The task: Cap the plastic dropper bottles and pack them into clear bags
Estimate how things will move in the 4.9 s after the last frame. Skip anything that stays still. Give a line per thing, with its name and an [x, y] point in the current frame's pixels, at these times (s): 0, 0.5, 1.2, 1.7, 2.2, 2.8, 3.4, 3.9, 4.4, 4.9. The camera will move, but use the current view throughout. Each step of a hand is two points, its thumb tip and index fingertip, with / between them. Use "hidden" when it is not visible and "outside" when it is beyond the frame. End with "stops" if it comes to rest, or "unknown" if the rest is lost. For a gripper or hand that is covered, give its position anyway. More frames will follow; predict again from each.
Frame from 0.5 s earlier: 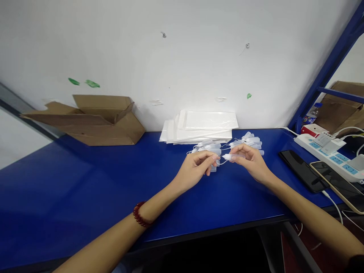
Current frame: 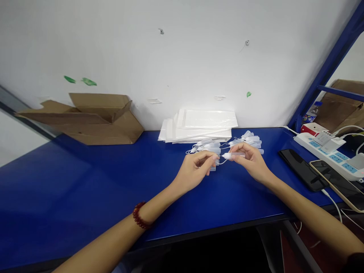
small translucent dropper bottle: [234, 155] [236, 156] [237, 155] [237, 156] [237, 157] [235, 158] [233, 161] [234, 160] [234, 159] [234, 163]
left hand: [218, 156]/[217, 165] [220, 159]/[220, 166] [221, 161]/[221, 168] [221, 162]/[221, 170] [220, 163]/[221, 170] [220, 162]/[220, 170] [222, 164]/[220, 173] [223, 163]/[221, 171] [223, 162]/[219, 170] [224, 165]/[221, 173]
right hand: [229, 156]/[232, 154] [232, 156]/[233, 154] [233, 155]/[233, 153] [233, 156]/[233, 154] [232, 157]/[232, 155] [230, 159]/[229, 158] [228, 161]/[228, 160] [228, 160]/[228, 159] [230, 159]/[229, 159] [229, 164]/[228, 166]

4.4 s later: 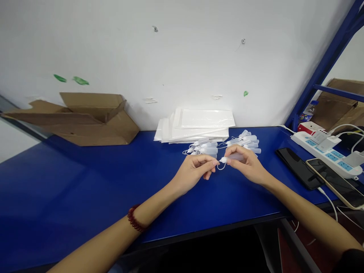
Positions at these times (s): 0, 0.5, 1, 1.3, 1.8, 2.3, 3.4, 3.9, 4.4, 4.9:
small translucent dropper bottle: [231, 159] [230, 163] [220, 151] [210, 145] [210, 145] [214, 147] stops
small translucent dropper bottle: hidden hidden hidden hidden [237, 146] [238, 142] [230, 153] stops
left hand: [220, 162]/[216, 170] [221, 165]/[218, 173] [207, 152]/[208, 152] [199, 146]/[202, 145] [197, 147]/[200, 143] [205, 151]/[208, 147] [215, 156]/[216, 164] [216, 156]/[216, 164] [217, 157]/[217, 162] [215, 158]/[215, 165]
right hand: [226, 159]/[226, 159] [225, 164]/[225, 166] [231, 149]/[230, 147] [227, 157]/[222, 149] [237, 148]/[230, 145] [235, 143]/[233, 139] [228, 152]/[225, 152] stops

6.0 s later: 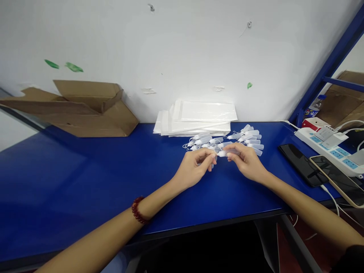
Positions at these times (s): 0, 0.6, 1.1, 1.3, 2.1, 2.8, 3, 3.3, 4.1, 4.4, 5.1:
small translucent dropper bottle: [229, 153] [228, 153] [228, 153] [217, 140] [213, 141] [213, 140] [213, 140] [213, 140] hidden hidden hidden
small translucent dropper bottle: hidden hidden hidden hidden [250, 149] [242, 148] [238, 153] stops
left hand: [217, 155]/[216, 163] [217, 154]/[216, 166] [217, 155]/[215, 166] [208, 144]/[206, 154] [205, 143]/[206, 143] [215, 151]/[217, 148] [215, 150]/[218, 151] [216, 151]/[216, 158] [218, 154]/[220, 159] stops
right hand: [228, 154]/[222, 151] [227, 152]/[222, 150] [226, 153]/[221, 150] [235, 142]/[233, 135] [245, 154]/[245, 150] [236, 148]/[232, 148] [234, 153]/[230, 152] [233, 151]/[229, 152] stops

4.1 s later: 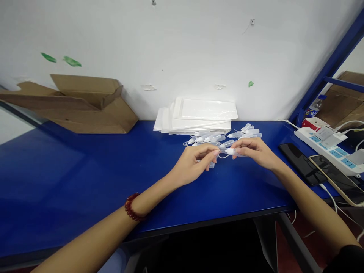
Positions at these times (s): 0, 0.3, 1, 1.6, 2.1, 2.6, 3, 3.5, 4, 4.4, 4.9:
small translucent dropper bottle: [237, 152] [237, 152] [237, 151] [234, 152] [233, 157] [232, 159] [236, 158] [211, 140] [211, 143] [212, 142] hidden
small translucent dropper bottle: hidden hidden hidden hidden [256, 151] [256, 151] [256, 151] [256, 151] [255, 152] [253, 147] [242, 157]
left hand: [219, 152]/[221, 157] [220, 152]/[222, 157] [220, 153]/[221, 159] [218, 154]/[219, 160] [219, 160]/[219, 168] [223, 165]/[222, 171] [223, 164]/[221, 168] [205, 143]/[203, 152] [201, 143]/[199, 142] [209, 146]/[208, 146] [220, 151]/[220, 159]
right hand: [234, 150]/[228, 152] [234, 150]/[228, 152] [233, 148]/[228, 150] [229, 150]/[226, 154] [226, 155]/[225, 160] [225, 157]/[223, 162] [231, 154]/[232, 160] [249, 139]/[248, 139] [250, 153]/[253, 150] [247, 151]/[249, 151] [238, 161]/[237, 160]

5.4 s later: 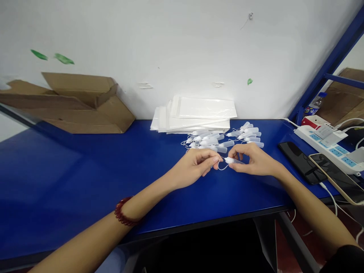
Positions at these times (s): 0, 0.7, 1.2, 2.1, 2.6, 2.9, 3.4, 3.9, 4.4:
small translucent dropper bottle: [235, 161] [235, 162] [235, 162] [234, 163] [234, 164] [235, 161] [234, 164] [236, 160] [230, 153]
left hand: [220, 158]/[218, 169] [221, 157]/[218, 168] [222, 157]/[218, 168] [223, 161]/[216, 173] [222, 163]/[217, 174] [222, 157]/[216, 172] [222, 161]/[214, 171] [223, 158]/[216, 167] [215, 149]/[210, 161]
right hand: [231, 166]/[230, 165] [231, 168]/[230, 166] [231, 167]/[231, 166] [231, 167]/[231, 168] [230, 167]/[230, 169] [228, 166]/[228, 167] [227, 167]/[229, 169] [224, 166]/[226, 164] [226, 158]/[230, 162]

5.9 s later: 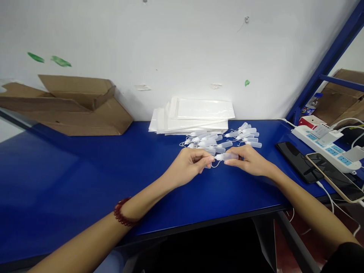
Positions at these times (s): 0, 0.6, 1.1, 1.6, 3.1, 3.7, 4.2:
small translucent dropper bottle: [226, 157] [229, 153] [227, 157] [208, 136] stops
small translucent dropper bottle: [254, 144] [254, 144] [254, 144] hidden [234, 144] [233, 147] [231, 148]
left hand: [216, 158]/[212, 168] [211, 143]/[210, 159] [215, 159]/[211, 168] [200, 141]/[196, 148] [214, 153]/[214, 156] stops
right hand: [223, 161]/[227, 164] [226, 159]/[229, 160] [225, 162]/[225, 162] [237, 145]/[230, 134] [231, 145]/[229, 144] [230, 147]/[228, 147] [229, 148]/[227, 148]

